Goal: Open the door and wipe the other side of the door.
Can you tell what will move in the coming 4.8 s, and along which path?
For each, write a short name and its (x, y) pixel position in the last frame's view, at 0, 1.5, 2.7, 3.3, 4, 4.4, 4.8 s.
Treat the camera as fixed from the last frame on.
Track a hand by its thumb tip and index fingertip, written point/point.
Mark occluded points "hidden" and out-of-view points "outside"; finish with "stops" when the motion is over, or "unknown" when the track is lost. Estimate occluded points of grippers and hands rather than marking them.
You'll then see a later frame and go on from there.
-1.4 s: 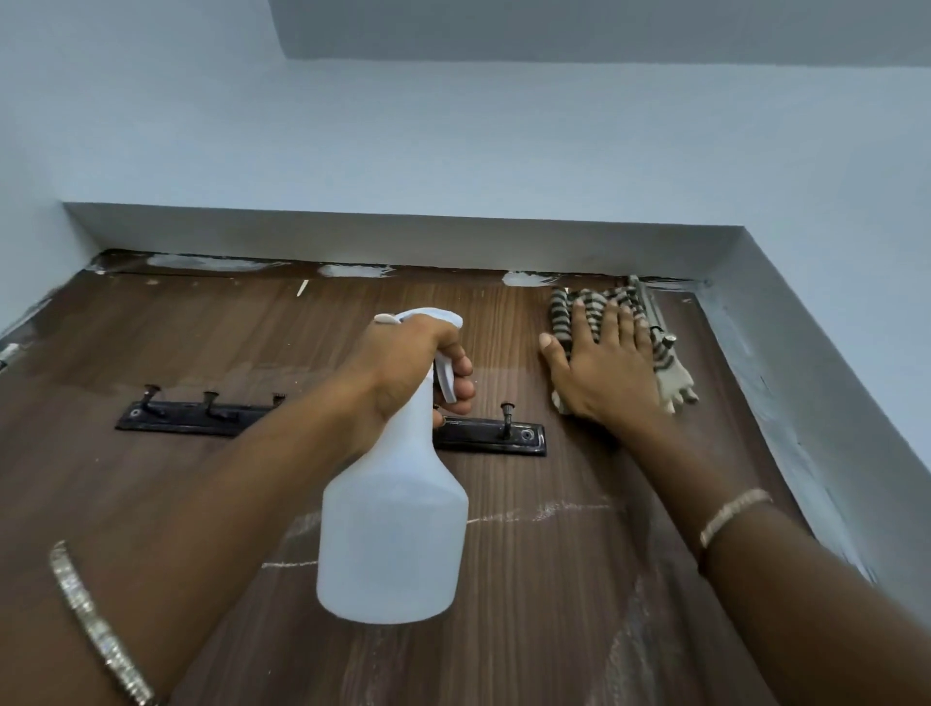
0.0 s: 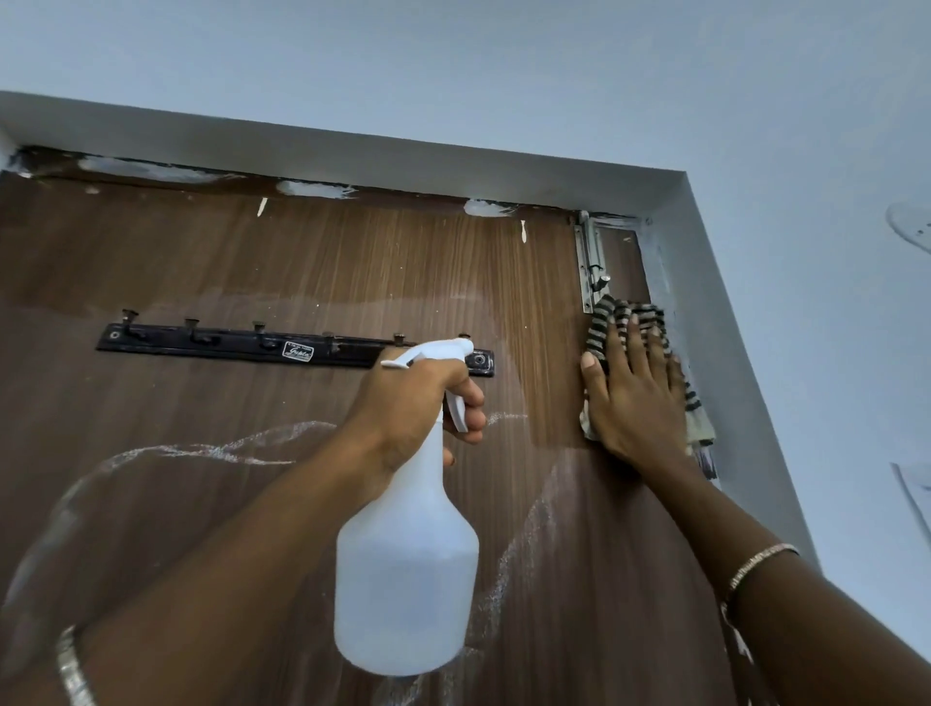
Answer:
white plastic spray bottle: (410, 539) (520, 481) (507, 502) (386, 492) (298, 501) (239, 505) (207, 508)
black and cream striped cloth: (643, 367) (635, 256) (633, 377) (583, 346) (525, 310) (450, 317) (465, 323)
left hand: (465, 384)/(485, 384) (563, 346)/(577, 364) (554, 362)/(567, 377) (435, 342)/(442, 364) (360, 358)/(366, 358) (303, 350)/(314, 359) (280, 349)/(288, 365)
right hand: (593, 354)/(618, 321) (612, 250)/(612, 227) (596, 376)/(600, 338) (539, 341)/(536, 303) (494, 308)/(482, 286) (433, 318)/(425, 295) (437, 316)/(439, 289)

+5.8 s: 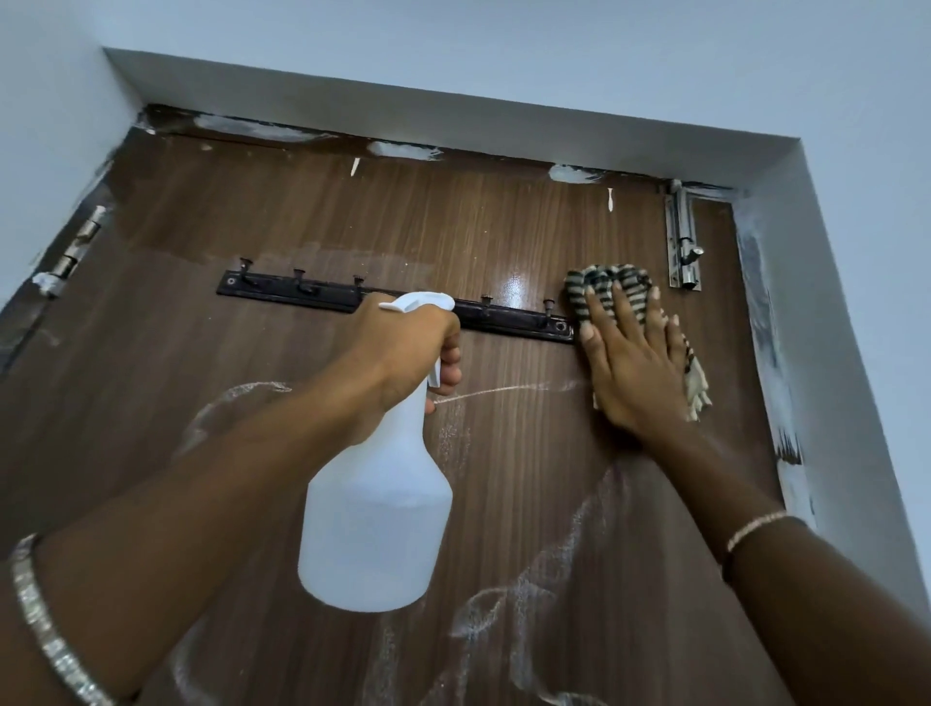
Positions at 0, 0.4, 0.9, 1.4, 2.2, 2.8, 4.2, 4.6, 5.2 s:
white plastic spray bottle: (381, 483) (341, 523) (211, 440) (162, 430) (135, 407) (70, 405) outside outside outside
black and cream striped cloth: (628, 335) (623, 340) (514, 250) (439, 267) (379, 262) (365, 258) (179, 262) (206, 241) (173, 259)
left hand: (448, 338)/(459, 354) (408, 365)/(421, 388) (299, 294)/(304, 321) (224, 293)/(238, 319) (204, 287)/(214, 303) (157, 293)/(150, 305) (9, 270)/(20, 302) (43, 287)/(52, 316) (2, 273)/(15, 297)
right hand: (590, 327)/(595, 291) (585, 349)/(582, 308) (515, 262)/(471, 241) (463, 289)/(402, 283) (398, 286)/(338, 284) (385, 279)/(329, 268) (125, 252)/(153, 218) (150, 228)/(188, 199) (110, 245)/(150, 212)

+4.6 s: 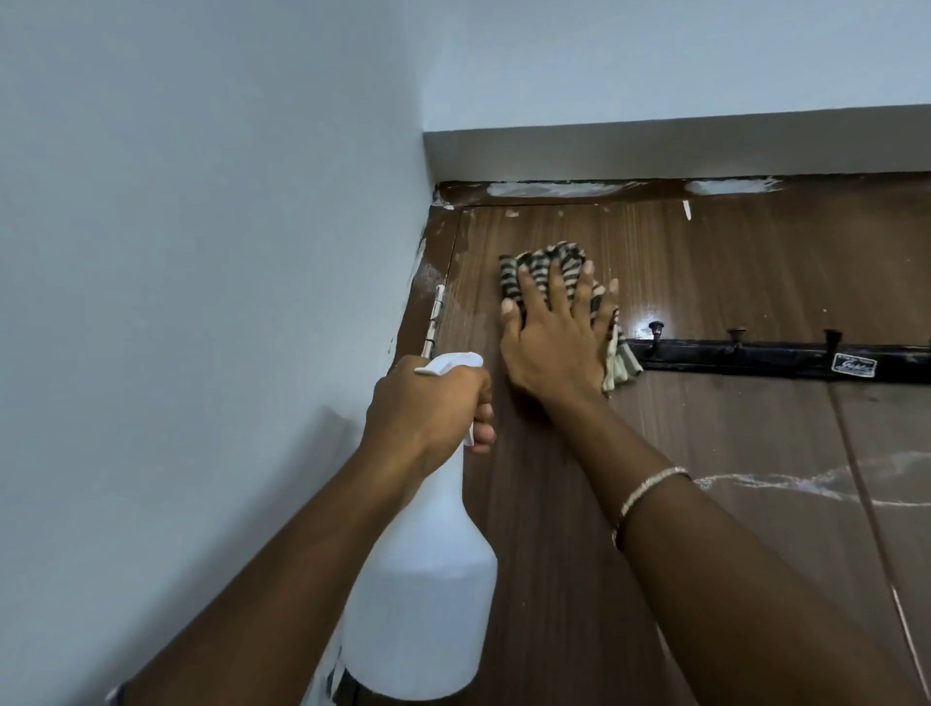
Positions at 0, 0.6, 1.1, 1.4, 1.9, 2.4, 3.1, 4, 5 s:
white plastic spray bottle: (425, 553) (398, 528) (364, 528) (364, 525) (376, 547) (405, 544) (435, 641) (446, 678) (470, 702)
black and cream striped cloth: (561, 309) (538, 331) (494, 418) (497, 310) (497, 432) (496, 363) (730, 460) (745, 436) (739, 446)
left hand: (471, 377)/(483, 409) (437, 365)/(451, 391) (424, 367)/(437, 383) (415, 369)/(425, 385) (429, 387)/(440, 415) (435, 377)/(450, 393) (469, 449)/(489, 477) (496, 477)/(514, 505) (506, 479)/(527, 505)
right hand: (513, 301)/(532, 265) (483, 323)/(500, 284) (424, 434)/(445, 383) (451, 309)/(459, 272) (424, 430)/(439, 393) (445, 371)/(452, 319) (663, 444)/(677, 391) (689, 428)/(690, 374) (681, 431)/(690, 381)

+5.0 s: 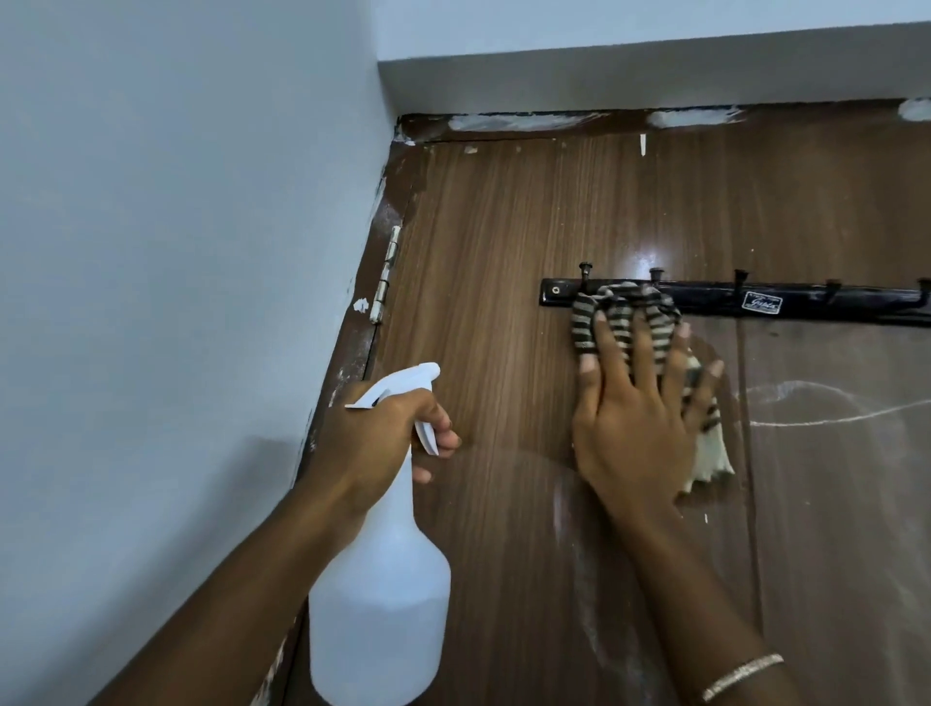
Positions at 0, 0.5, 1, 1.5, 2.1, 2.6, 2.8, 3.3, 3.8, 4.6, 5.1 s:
white plastic spray bottle: (384, 563) (358, 569) (442, 589) (560, 626) (695, 659) (719, 637) (749, 631) (808, 615) (862, 628) outside outside
black and cream striped cloth: (644, 376) (430, 338) (646, 360) (592, 356) (771, 381) (873, 395) (928, 398) (908, 390) (872, 392) outside outside
left hand: (428, 402)/(443, 423) (407, 399)/(421, 418) (483, 415)/(501, 439) (579, 430)/(610, 455) (698, 440)/(728, 466) (722, 442)/(748, 467) (756, 439)/(786, 464) (809, 427)/(845, 451) (862, 434)/(902, 460) outside outside
right hand: (595, 363)/(612, 318) (381, 358)/(390, 305) (602, 368)/(600, 321) (559, 366)/(544, 326) (719, 373)/(725, 323) (821, 380)/(806, 332) (874, 381)/(869, 334) (858, 385)/(837, 333) (823, 392)/(808, 341) outside outside

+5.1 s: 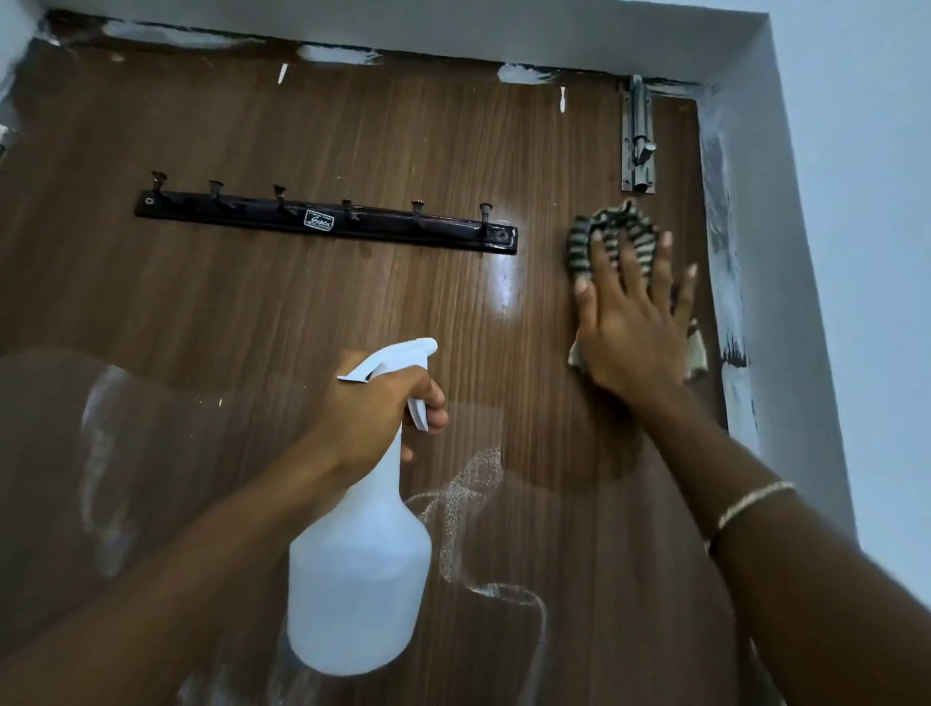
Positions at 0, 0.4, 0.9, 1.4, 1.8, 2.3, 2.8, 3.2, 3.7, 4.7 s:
white plastic spray bottle: (362, 537) (400, 559) (426, 592) (395, 640) (325, 677) outside (200, 705) outside (76, 691) outside
black and cream striped cloth: (631, 288) (655, 417) (685, 377) (669, 314) (646, 499) (583, 419) (464, 429) (549, 443) (528, 457) (402, 440)
left hand: (424, 377)/(437, 399) (462, 395)/(476, 420) (482, 423)/(495, 441) (460, 456)/(465, 472) (395, 495)/(402, 503) (341, 503)/(350, 542) (266, 490)/(281, 502) (211, 497)/(224, 516) (185, 488)/(199, 507) outside/(10, 477)
right hand: (590, 283)/(609, 239) (610, 422)/(627, 363) (646, 367)/(674, 317) (615, 300)/(662, 258) (588, 491)/(631, 427) (524, 404)/(578, 358) (407, 434)/(436, 369) (501, 404)/(564, 370) (489, 430)/(533, 385) (370, 406)/(423, 370)

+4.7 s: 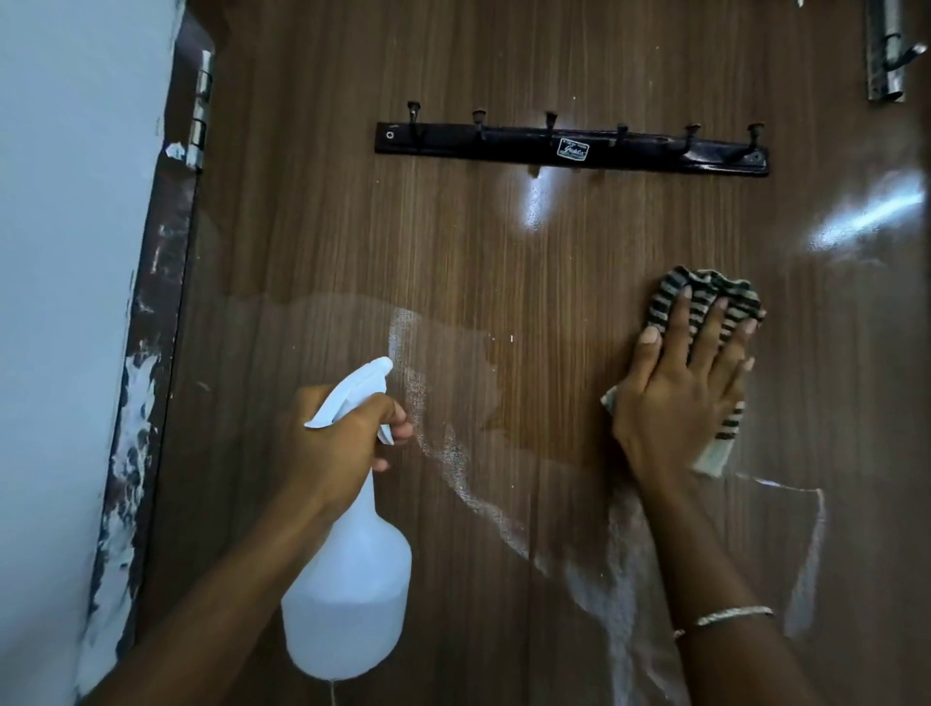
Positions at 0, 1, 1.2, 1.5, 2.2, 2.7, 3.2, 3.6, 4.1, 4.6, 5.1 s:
white plastic spray bottle: (349, 544) (264, 562) (235, 560) (207, 560) (150, 566) (124, 572) (129, 569) (107, 557) (74, 551) (77, 564) (113, 577)
black and cream striped cloth: (692, 364) (620, 375) (460, 357) (428, 325) (352, 318) (367, 358) (358, 349) (264, 313) (205, 360) (228, 283) (306, 314)
left hand: (379, 398)/(392, 413) (301, 405)/(309, 425) (273, 403)/(286, 417) (240, 397)/(257, 412) (203, 393)/(211, 412) (170, 401)/(181, 412) (164, 405)/(179, 415) (139, 398)/(153, 407) (111, 399)/(130, 401) (122, 418)/(140, 422) (165, 422)/(181, 426)
right hand: (660, 336)/(700, 299) (582, 346)/(630, 314) (415, 337)/(461, 291) (390, 333)/(403, 276) (307, 324)/(323, 270) (324, 334)/(365, 290) (321, 340)/(349, 290) (212, 312)/(237, 257) (147, 368)/(178, 309) (177, 286)/(197, 232) (260, 301)/(296, 251)

